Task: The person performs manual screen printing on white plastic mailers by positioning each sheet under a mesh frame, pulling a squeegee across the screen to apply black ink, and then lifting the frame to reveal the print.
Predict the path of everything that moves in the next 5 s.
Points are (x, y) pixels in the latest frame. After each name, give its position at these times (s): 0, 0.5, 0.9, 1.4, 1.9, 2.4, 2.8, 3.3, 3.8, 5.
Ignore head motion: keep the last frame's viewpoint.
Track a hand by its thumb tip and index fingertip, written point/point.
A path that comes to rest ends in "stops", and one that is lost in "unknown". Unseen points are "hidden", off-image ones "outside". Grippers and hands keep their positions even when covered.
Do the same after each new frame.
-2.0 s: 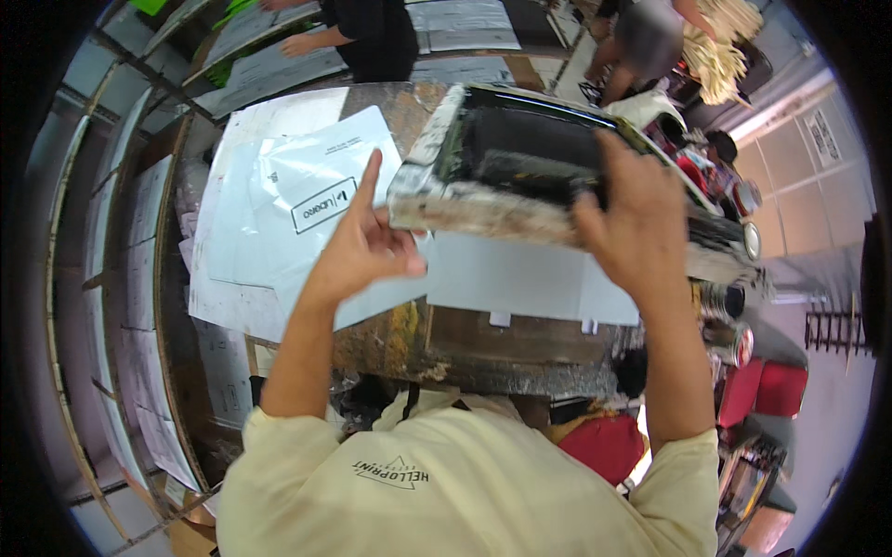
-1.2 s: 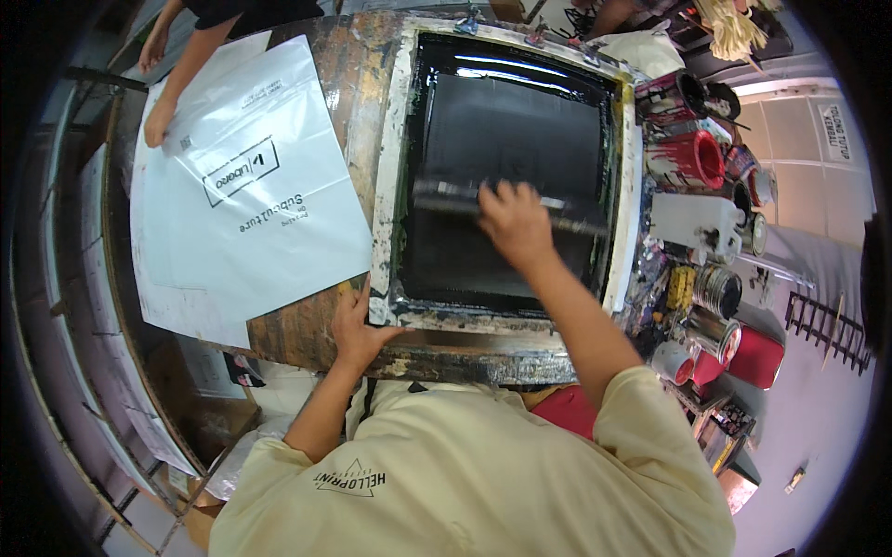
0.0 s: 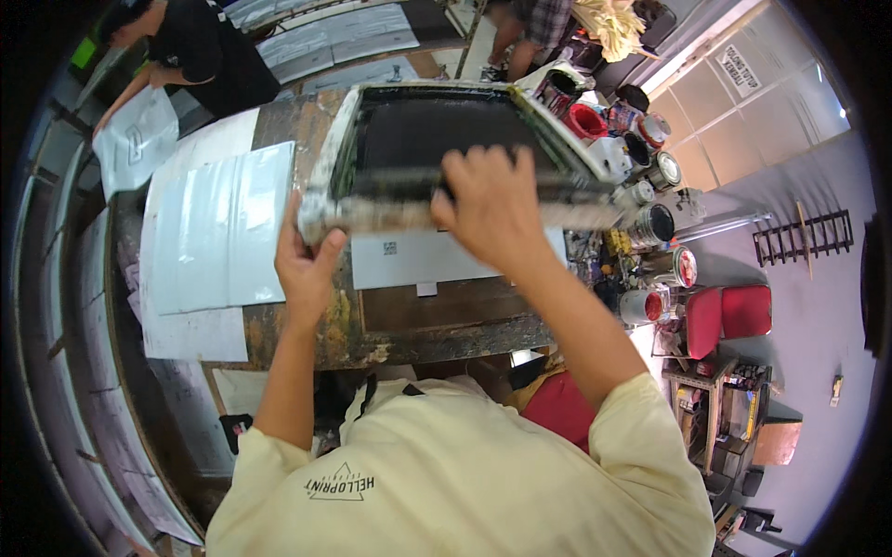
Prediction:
wooden screen printing frame: (449, 150) (420, 100) (437, 92) (388, 86) (436, 156) (444, 195) (441, 191) (444, 192) (450, 133) (409, 77)
black ink-stained squeegee: (474, 185) (466, 59) (470, 66) (441, 71) (467, 205) (455, 260) (443, 130) (455, 207) (478, 139) (454, 58)
white plastic mailer: (446, 253) (448, 214) (444, 206) (302, 246) (224, 229) (224, 229) (224, 229) (224, 229) (224, 229) hidden
white plastic mailer: hidden hidden hidden (449, 224) (449, 224) (449, 224) (449, 224) (449, 224) (449, 224) (367, 225)
left hand: (343, 238)/(317, 210) (370, 276)/(366, 271) (346, 248)/(345, 239) (197, 226)/(202, 221) (363, 270)/(316, 217) (385, 327)/(348, 281) (386, 332)/(347, 280) (378, 320)/(351, 289) (357, 236)/(333, 203) (241, 229)/(250, 222)
right hand: (430, 204)/(451, 179) (446, 67)/(465, 47) (432, 70)/(462, 65) (465, 76)/(475, 44) (446, 215)/(445, 169) (438, 280)/(430, 252) (424, 137)/(426, 124) (429, 215)/(437, 199) (437, 146)/(461, 127) (452, 64)/(474, 51)

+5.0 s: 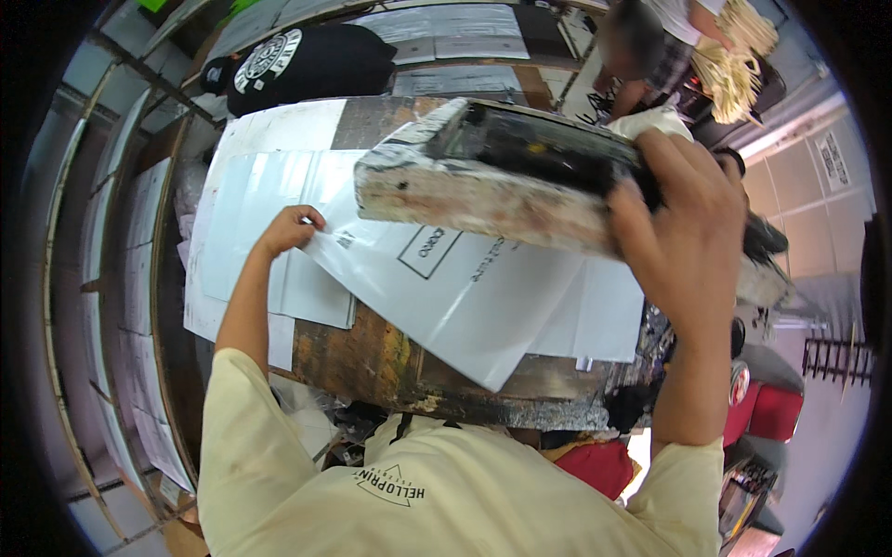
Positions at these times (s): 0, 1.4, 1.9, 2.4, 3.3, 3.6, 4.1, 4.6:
wooden screen printing frame: (557, 174) (534, 250) (533, 248) (544, 258) (571, 203) (589, 226) (532, 175) (550, 230)
black ink-stained squeegee: (620, 170) (534, 270) (550, 163) (542, 342) (633, 170) (635, 196) (591, 160) (600, 241)
white plastic mailer: (446, 265) (313, 213) (313, 213) (313, 213) (313, 213) (313, 213) (313, 213) hidden
white plastic mailer: (592, 313) hidden hidden hidden (535, 272) (533, 277) (377, 259) (325, 223)
left hand: (308, 234)/(320, 228) (436, 375)/(412, 319) (443, 380)/(413, 315) (441, 359)/(416, 310) (441, 311)/(433, 305) (409, 290)/(411, 283) (254, 228)/(263, 226) (422, 289)/(382, 196)
right hand: (618, 182)/(645, 166) (511, 287)/(511, 258) (526, 167)/(533, 156) (508, 343)/(526, 326) (600, 164)/(621, 133) (579, 183)/(611, 166) (620, 176)/(643, 143) (569, 240)/(599, 186)

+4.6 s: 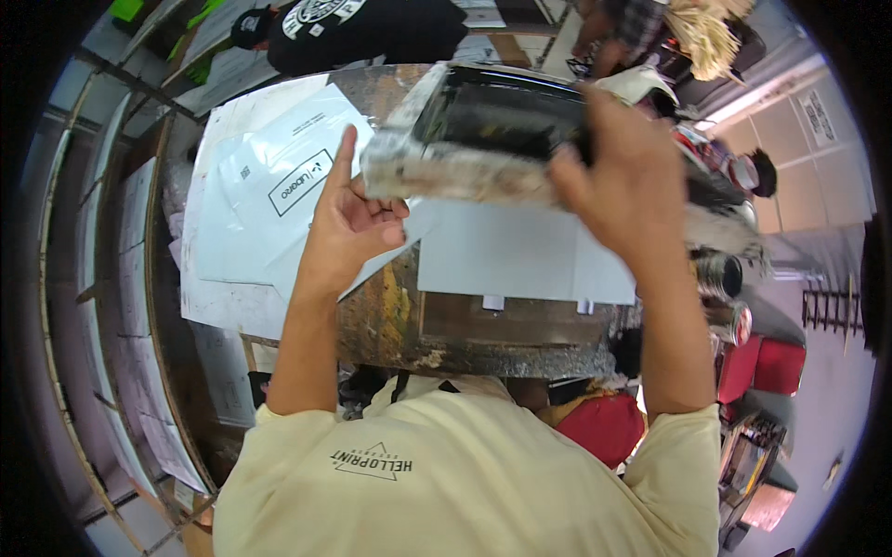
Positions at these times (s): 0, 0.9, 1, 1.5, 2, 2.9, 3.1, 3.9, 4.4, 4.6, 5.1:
wooden screen printing frame: (537, 146) (527, 204) (524, 196) (528, 196) (561, 175) (584, 158) (594, 172) (569, 106) (547, 90) (524, 85) (546, 115)
black ink-stained squeegee: (585, 153) (529, 162) (531, 136) (535, 174) (573, 224) (613, 121) (621, 139) (613, 71) (600, 71) (588, 71) (609, 110)
white plastic mailer: (523, 253) (523, 253) (523, 253) (523, 253) (523, 253) (531, 223) (531, 223) (530, 213) (430, 226) (365, 245) (265, 228)
left hand: (418, 221)/(373, 143) (435, 334)/(411, 279) (435, 333)/(411, 278) (442, 326)/(411, 273) (428, 249)/(389, 198) (430, 270)/(425, 262) (431, 257)/(422, 256) (436, 237)/(425, 217) (291, 209)/(296, 200) (255, 191)/(261, 188) (380, 192)/(360, 140)
right hand: (555, 153)/(577, 105) (507, 178)/(508, 153) (510, 146)/(512, 126) (507, 181)/(516, 166) (528, 230)/(553, 206) (549, 107)/(579, 88) (546, 120)/(578, 100) (569, 65)/(594, 50) (574, 68)/(602, 60) (593, 77)/(616, 60) (568, 109)/(595, 68)

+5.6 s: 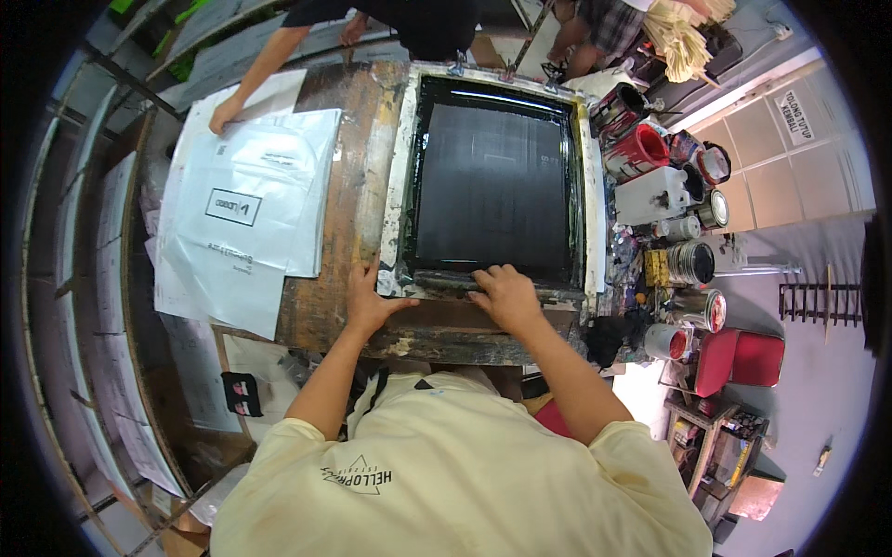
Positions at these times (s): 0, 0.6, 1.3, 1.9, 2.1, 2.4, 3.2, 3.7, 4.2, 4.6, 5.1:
wooden screen printing frame: (495, 188) (492, 191) (500, 181) (511, 107) (511, 98) (528, 107) (477, 75) (470, 90) (488, 185) stops
black ink-stained squeegee: (499, 285) (501, 124) (508, 264) (564, 74) (566, 65) (572, 74) (534, 64) (546, 84) (510, 267) (495, 279) (503, 111)
white plastic mailer: hidden hidden hidden (497, 211) (495, 206) (496, 207) (358, 201) (276, 179) stops
left hand: (414, 304)/(383, 259) (413, 324)/(379, 266) (409, 299)/(374, 253) (399, 273)/(394, 262) (400, 270)/(396, 264) (413, 225)/(403, 227) (255, 164)/(261, 162) (377, 171)/(357, 132) (420, 293)/(386, 246) (413, 316)/(377, 264) (412, 325)/(376, 271)
right hand: (475, 298)/(478, 277) (482, 131)/(486, 117) (479, 269)/(492, 248) (531, 76)/(557, 60) (540, 53)/(569, 57) (529, 63)/(563, 70) (561, 82)/(575, 53) (566, 98)/(586, 53) (490, 281)/(496, 258) (475, 294)/(471, 264) (479, 116)/(484, 108)

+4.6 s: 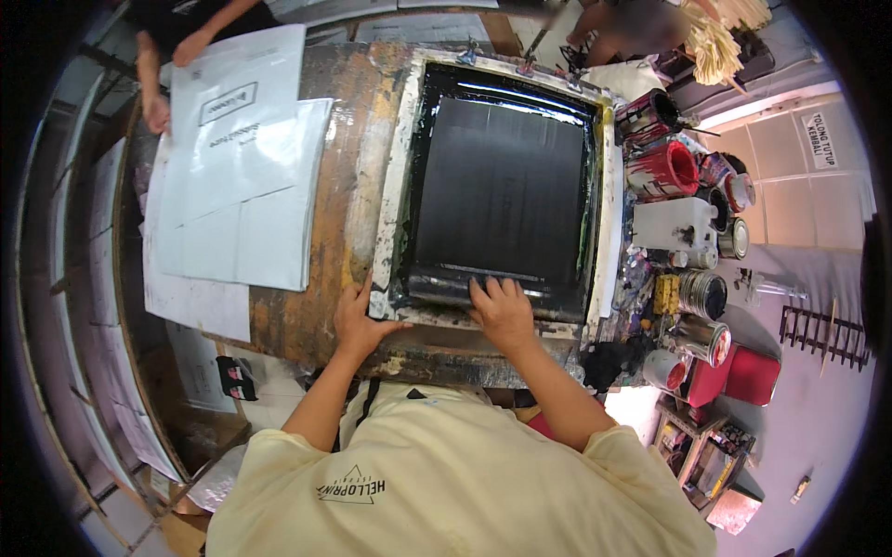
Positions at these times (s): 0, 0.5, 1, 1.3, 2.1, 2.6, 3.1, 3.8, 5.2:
wooden screen printing frame: (499, 195) (501, 192) (504, 195) (522, 203) (551, 128) (578, 137) (504, 84) (536, 191) (504, 194)
black ink-stained squeegee: (496, 295) (518, 104) (509, 240) (528, 299) (636, 90) (637, 103) (604, 77) (562, 247) (521, 114)
white plastic mailer: hidden hidden hidden hidden (501, 216) (501, 219) (344, 207) (258, 176) (258, 176)
left hand: (406, 327)/(370, 271) (406, 339)/(368, 280) (403, 327)/(369, 272) (393, 294)/(360, 245) (394, 270)/(387, 266) (355, 234)/(357, 226) (213, 181)/(221, 178) (389, 285)/(355, 197) (404, 335)/(378, 290)
right hand: (474, 309)/(471, 278) (490, 108)/(497, 99) (476, 244)/(487, 223) (490, 297)/(512, 269) (607, 74)/(638, 84) (573, 87)/(606, 68) (624, 90)/(647, 59) (507, 252)/(536, 204) (490, 119)/(497, 105)

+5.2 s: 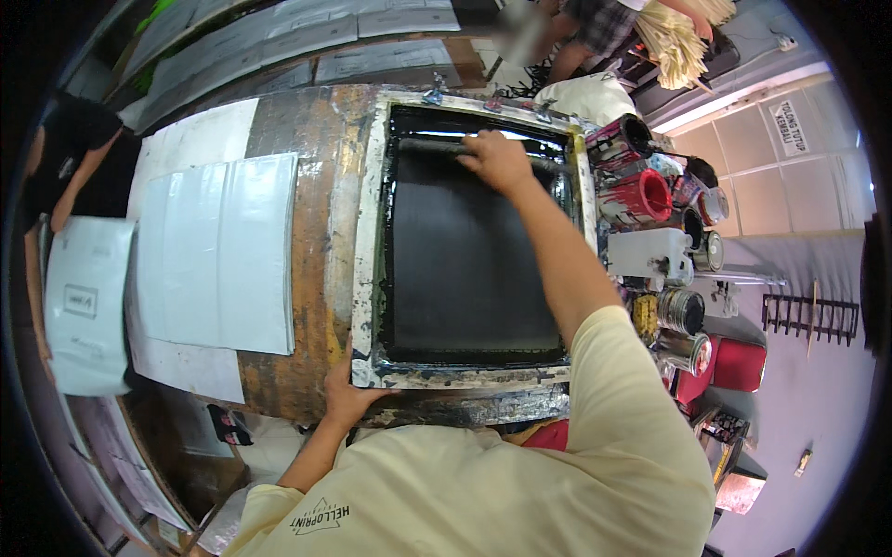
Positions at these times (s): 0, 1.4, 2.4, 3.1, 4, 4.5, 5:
wooden screen printing frame: (477, 240) (539, 289) (561, 282) (484, 193) (472, 248) (472, 235) (473, 245)
black ink-stained squeegee: (488, 153) (599, 250) (606, 241) (567, 155) (476, 349) (479, 178) (484, 189)
white plastic mailer: hidden (480, 284) (492, 303) (301, 268) (233, 271) stops
left hand: (394, 388)/(363, 347) (377, 334)/(371, 325) (383, 311)/(375, 309) (176, 259)/(184, 253) (393, 368)/(354, 321) (392, 388)/(355, 336) (388, 387)/(355, 339)
right hand: (457, 162)/(463, 145) (524, 248)/(566, 213) (533, 236)/(570, 183) (612, 182)/(637, 142) (449, 366)/(453, 345) (454, 193)/(459, 173) (458, 195)/(468, 181)

